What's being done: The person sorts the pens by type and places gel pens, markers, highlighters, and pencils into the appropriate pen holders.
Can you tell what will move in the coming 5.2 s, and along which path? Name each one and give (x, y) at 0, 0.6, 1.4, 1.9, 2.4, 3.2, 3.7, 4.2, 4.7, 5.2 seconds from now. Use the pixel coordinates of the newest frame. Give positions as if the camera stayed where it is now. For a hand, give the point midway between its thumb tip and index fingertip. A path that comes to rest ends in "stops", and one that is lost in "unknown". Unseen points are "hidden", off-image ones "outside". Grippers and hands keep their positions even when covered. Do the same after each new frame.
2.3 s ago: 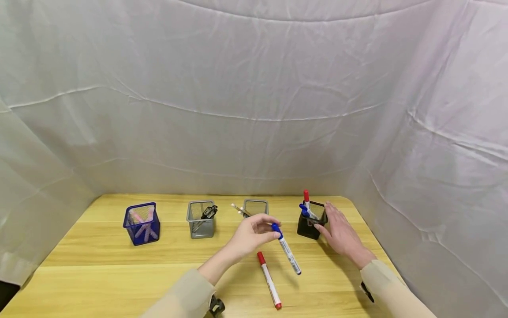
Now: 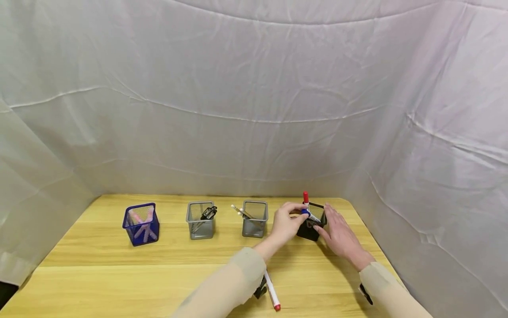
red-capped white marker: (270, 283) (270, 283) (270, 283) (270, 283) (270, 283) (270, 281) (272, 277) (273, 277) (275, 276) (275, 265)
left hand: (309, 210) (307, 209) (289, 217) (279, 237) (270, 256) (264, 269) (263, 270) (264, 269) (268, 263) (274, 249)

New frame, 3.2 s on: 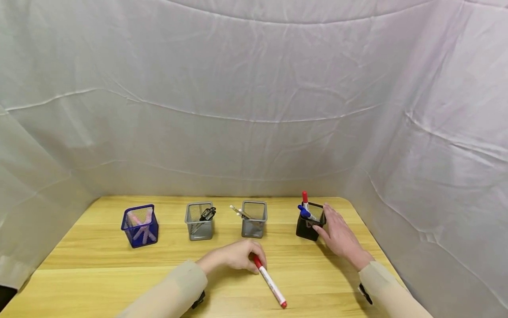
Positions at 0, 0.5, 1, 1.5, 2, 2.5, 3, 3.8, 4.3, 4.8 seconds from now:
red-capped white marker: (270, 282) (271, 278) (272, 277) (274, 276) (274, 265) (281, 240) (291, 216) (303, 196) (305, 200) hidden
left hand: (263, 270) (262, 271) (263, 269) (267, 264) (273, 249) (278, 227) (286, 203) (299, 186) (301, 190) unknown

